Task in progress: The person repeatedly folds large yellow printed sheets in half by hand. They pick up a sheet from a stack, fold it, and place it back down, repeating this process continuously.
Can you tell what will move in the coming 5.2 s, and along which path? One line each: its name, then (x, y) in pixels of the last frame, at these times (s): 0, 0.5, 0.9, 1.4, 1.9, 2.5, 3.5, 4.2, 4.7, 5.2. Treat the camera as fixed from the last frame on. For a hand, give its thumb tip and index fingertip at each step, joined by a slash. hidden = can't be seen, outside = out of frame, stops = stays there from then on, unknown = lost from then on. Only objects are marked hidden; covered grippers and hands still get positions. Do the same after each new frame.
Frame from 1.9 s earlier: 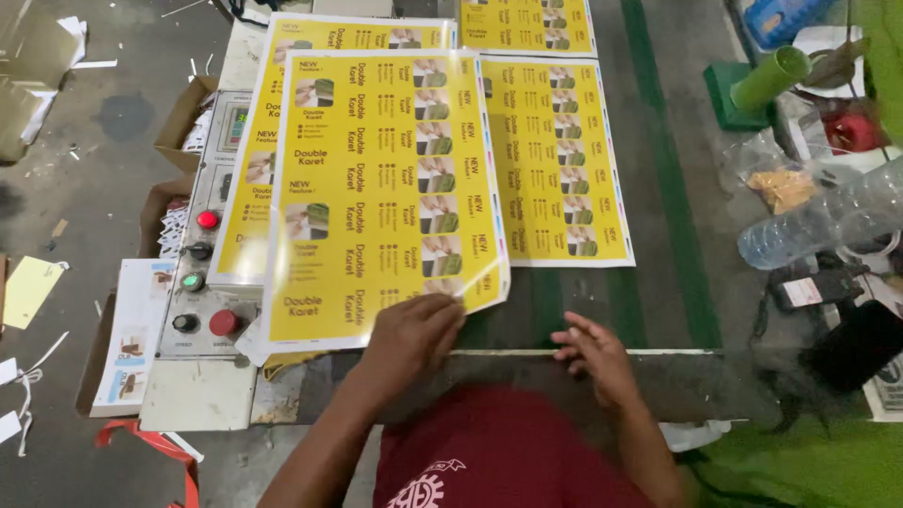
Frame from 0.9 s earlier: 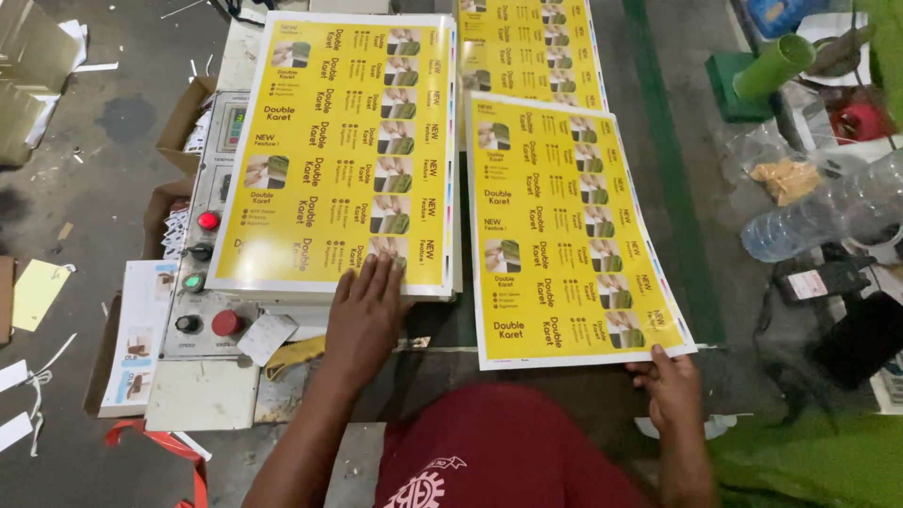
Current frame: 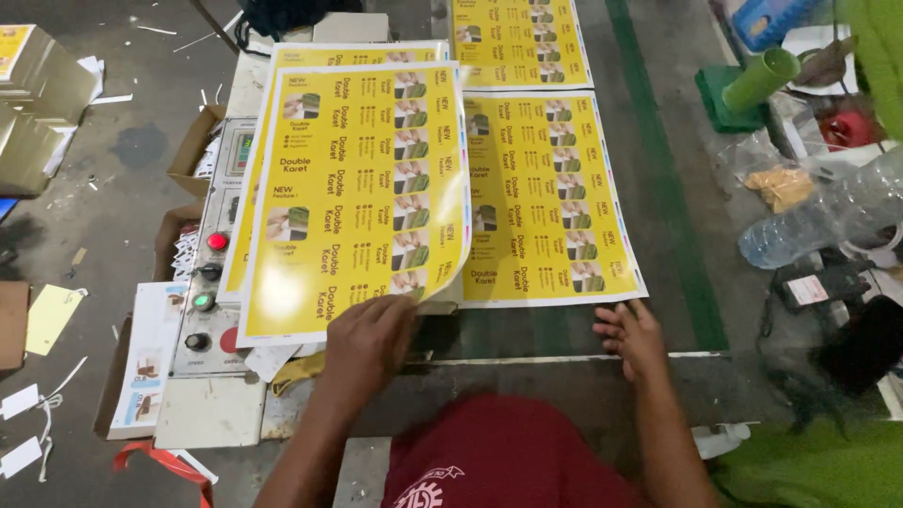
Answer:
yellow printed sheet: (539, 198) (512, 76) (512, 76) (512, 76) (512, 76) (512, 76) hidden hidden hidden hidden
yellow printed sheet: (360, 200) (422, 254) (543, 228) (558, 268) (543, 229) (497, 73) stops
yellow printed sheet: (257, 176) (257, 176) (257, 176) (344, 180) (357, 193) (351, 279) (557, 265) (549, 86) stops
yellow printed sheet: hidden hidden hidden hidden (428, 284) (428, 284) (428, 284) (341, 193) (408, 237) (503, 244)
left hand: (413, 310)/(412, 306) (532, 379)/(529, 355) (419, 314)/(406, 280) (391, 305)/(394, 281) (398, 296)/(400, 287) (513, 361)/(506, 344) (395, 311)/(388, 284) (388, 298)/(390, 289) (499, 365)/(498, 343) (415, 317)/(410, 291)
right hand: (623, 307)/(631, 298) (546, 346)/(532, 339) (632, 343)/(634, 327) (651, 373)/(646, 369) (618, 323)/(616, 323) (537, 361)/(524, 345) (667, 378)/(664, 366) (623, 320)/(628, 308) (525, 365)/(511, 349) (618, 341)/(613, 334)

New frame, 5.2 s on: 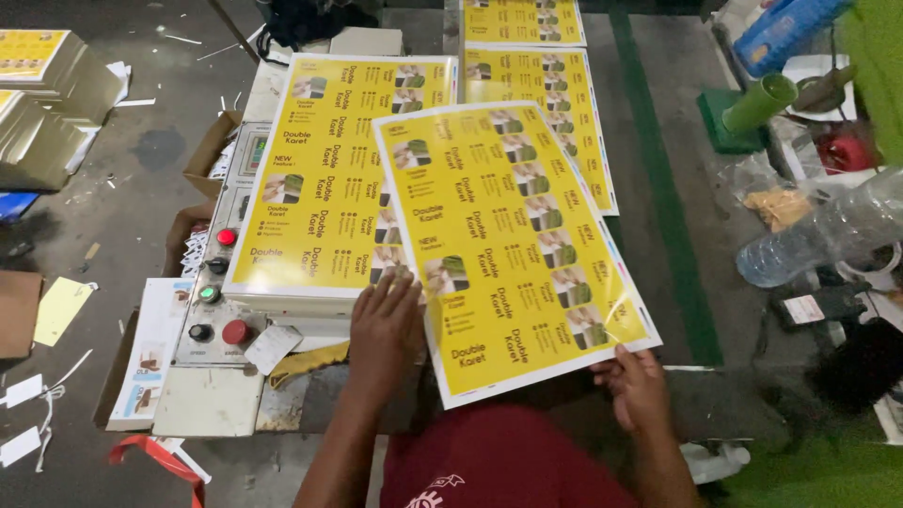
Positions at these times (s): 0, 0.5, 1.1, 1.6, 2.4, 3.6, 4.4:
yellow printed sheet: (511, 247) (583, 270) (556, 226) (516, 15) stops
yellow printed sheet: (332, 172) (332, 172) (375, 172) (353, 180) (425, 256) (550, 194) (556, 47)
yellow printed sheet: hidden hidden hidden (430, 284) (430, 284) (366, 177) (510, 228)
left hand: (420, 312)/(417, 286) (405, 306)/(401, 274) (404, 292)/(405, 278) (403, 297)/(402, 275) (509, 374)/(507, 356) (392, 312)/(396, 283) (520, 368)/(519, 334)
right hand: (622, 351)/(617, 344) (664, 387)/(659, 377) (616, 327)/(616, 319) (564, 358)/(555, 343) (564, 350)/(553, 346) (622, 269)/(619, 272) (569, 338)/(569, 330)

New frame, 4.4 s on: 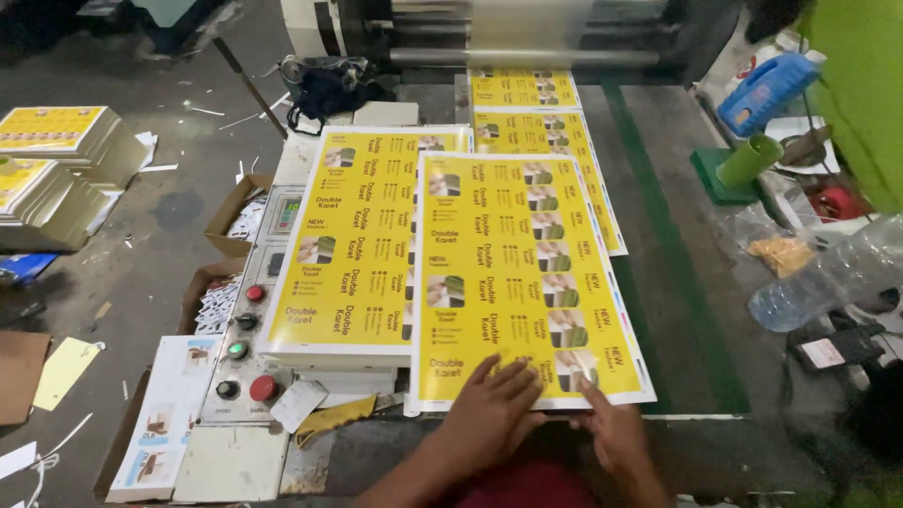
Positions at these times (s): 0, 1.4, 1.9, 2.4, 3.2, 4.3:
yellow printed sheet: (522, 279) (582, 218) stops
yellow printed sheet: (356, 233) (410, 223) (583, 256) (662, 289) (620, 278) (625, 79)
yellow printed sheet: hidden (481, 290) (481, 290) (481, 290) (460, 224) (489, 218)
left hand: (542, 419)/(538, 385) (398, 314)/(395, 314) (546, 401)/(554, 376) (460, 361)/(437, 316) (444, 346)/(437, 349) (498, 347)/(503, 338)
right hand: (586, 386)/(585, 378) (624, 390)/(618, 374) (537, 383)/(518, 382) (648, 413)/(641, 409) (664, 402)/(661, 396) (546, 376)/(536, 353)

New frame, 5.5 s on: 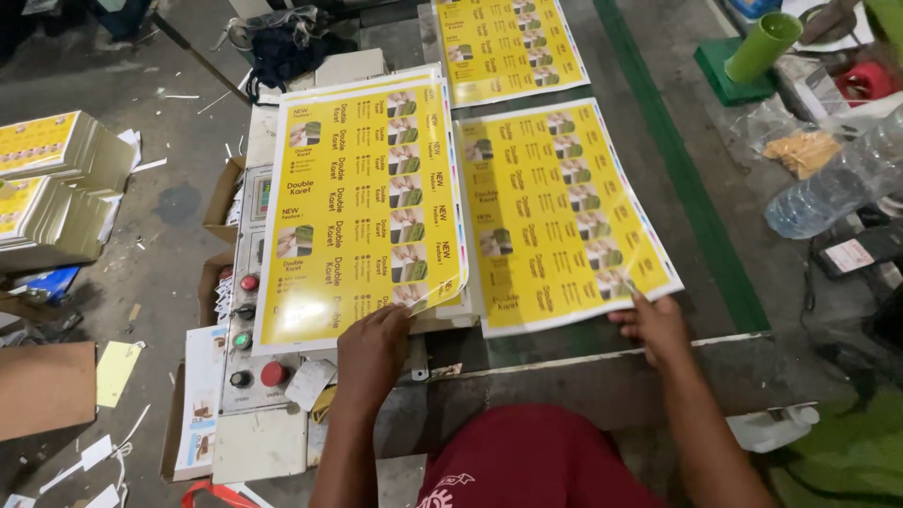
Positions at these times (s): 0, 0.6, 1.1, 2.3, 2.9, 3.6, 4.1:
yellow printed sheet: (557, 214) (487, 29) (487, 29) (487, 29) (487, 29) hidden hidden
yellow printed sheet: (364, 212) (380, 230) (496, 216) (546, 188) (503, 67) stops
yellow printed sheet: hidden (262, 230) (262, 230) (350, 211) (442, 243) (581, 259) (552, 219)
left hand: (411, 321)/(412, 315) (444, 331)/(446, 314) (491, 345)/(486, 320) (384, 301)/(388, 296) (527, 365)/(524, 343) (410, 327)/(400, 298) (413, 319)/(406, 296)
right hand: (640, 296)/(639, 291) (565, 318)/(559, 300) (608, 321)/(600, 310) (624, 270)/(629, 262) (544, 336)/(528, 337) (694, 364)/(691, 351) (644, 306)/(641, 302)

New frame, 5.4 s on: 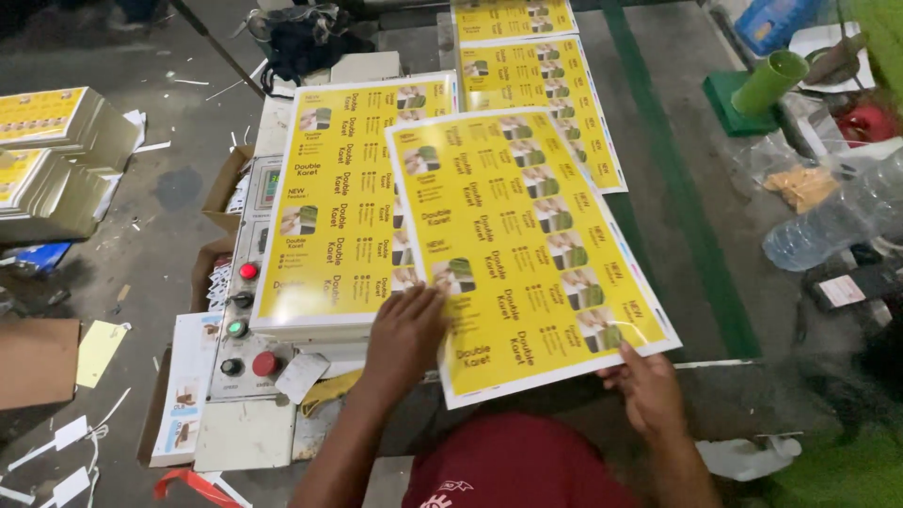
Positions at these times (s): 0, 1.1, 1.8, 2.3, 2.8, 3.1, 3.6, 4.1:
yellow printed sheet: (522, 254) (562, 205) (515, 144) (515, 144) (515, 144) (515, 144) (515, 144) hidden
yellow printed sheet: (339, 200) (373, 189) (458, 228) (548, 258) (552, 263) (549, 225) (463, 59) (463, 59)
yellow printed sheet: hidden (443, 286) (443, 286) (443, 286) (368, 214) (364, 197) (373, 202) (496, 227)
left hand: (445, 320)/(444, 299) (395, 293)/(395, 289) (524, 360)/(525, 342) (433, 335)/(399, 288) (386, 307)/(388, 281) (390, 297)/(386, 308) (426, 312)/(430, 305) (463, 329)/(465, 311)
right hand: (626, 350)/(617, 345) (629, 285)/(629, 282) (576, 333)/(569, 327) (693, 385)/(692, 363) (672, 380)/(671, 374) (646, 316)/(644, 310) (587, 325)/(583, 309) (613, 336)/(612, 330)

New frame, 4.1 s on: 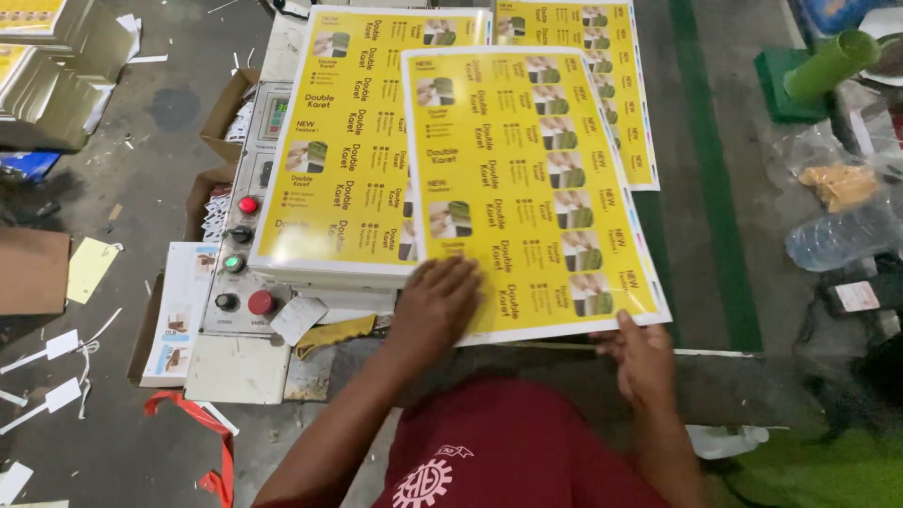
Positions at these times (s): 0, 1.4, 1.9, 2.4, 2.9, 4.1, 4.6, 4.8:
yellow printed sheet: (525, 190) outside stops
yellow printed sheet: (353, 141) (382, 169) (501, 200) (591, 238) (596, 247) (628, 46) stops
yellow printed sheet: hidden (326, 156) (326, 156) (326, 156) (403, 141) (530, 238) (609, 249) (601, 261)
yellow printed sheet: hidden hidden hidden hidden (329, 161) (329, 161) (329, 161) (398, 144)
left hand: (478, 294)/(482, 275) (443, 299)/(444, 284) (507, 318)/(500, 285) (436, 300)/(404, 250) (394, 255)/(398, 244) (472, 298)/(464, 271) (421, 291)/(414, 249) (406, 275)/(412, 259)
right hand: (625, 316)/(624, 310) (620, 321)/(618, 307) (612, 315)/(609, 301) (678, 363)/(675, 353) (663, 371)/(660, 364) (635, 327)/(629, 318) (688, 357)/(684, 350) (684, 375)/(680, 368)

